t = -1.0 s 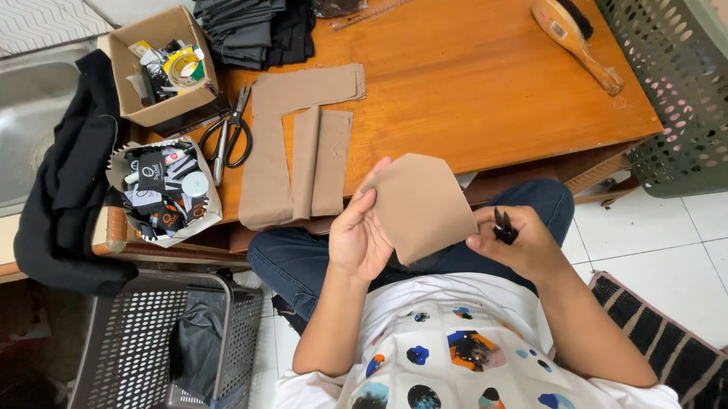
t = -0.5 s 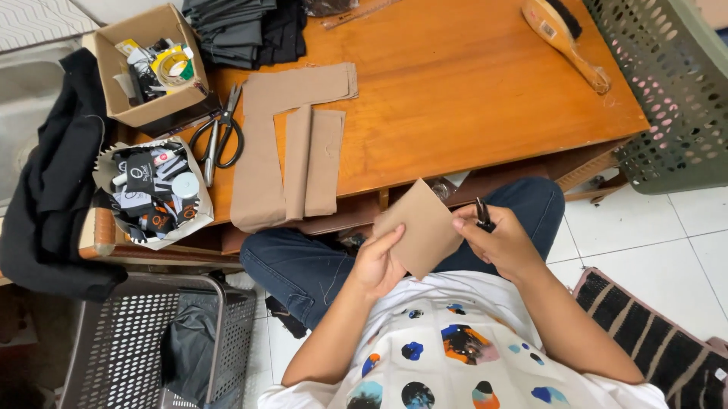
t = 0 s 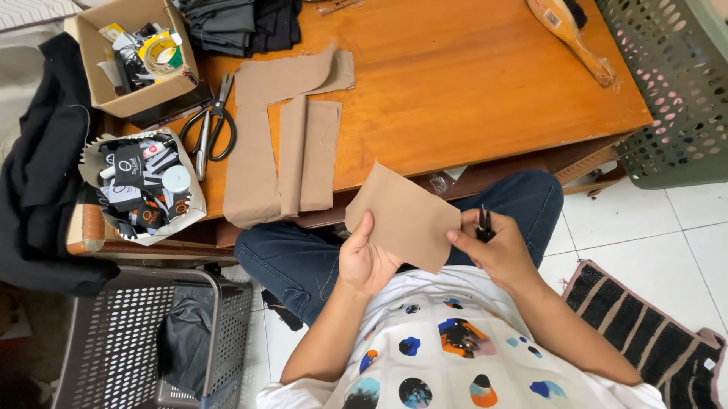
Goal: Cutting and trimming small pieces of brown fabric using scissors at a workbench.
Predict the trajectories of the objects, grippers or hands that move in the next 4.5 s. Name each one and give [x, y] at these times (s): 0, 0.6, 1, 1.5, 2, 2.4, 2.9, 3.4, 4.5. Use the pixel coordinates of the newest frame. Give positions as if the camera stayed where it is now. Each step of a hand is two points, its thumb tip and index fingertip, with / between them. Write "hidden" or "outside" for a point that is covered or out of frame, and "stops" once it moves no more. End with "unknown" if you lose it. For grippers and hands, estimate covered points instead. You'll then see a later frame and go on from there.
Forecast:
small brown fabric piece with clipped corners: [404, 218] [396, 213] [393, 211] [380, 206] [383, 205] [386, 206] [385, 206] [378, 202] [374, 200]
black thread snips: [485, 225] [498, 205] [497, 203] [484, 210] [476, 206] [471, 203] [465, 198] [472, 214] [489, 211]
left hand: [367, 210]/[399, 200] [357, 209]/[389, 195] [354, 209]/[383, 193] [346, 208]/[374, 188] [350, 208]/[374, 188] [350, 208]/[374, 189] [349, 209]/[373, 189] [341, 207]/[362, 186] [338, 210]/[363, 184]
right hand: [450, 236]/[455, 223] [471, 198]/[466, 196] [474, 198]/[468, 194] [463, 209]/[453, 209] [455, 202]/[445, 199] [448, 201]/[440, 195] [439, 197]/[435, 195] [450, 213]/[440, 211] [469, 202]/[460, 187]

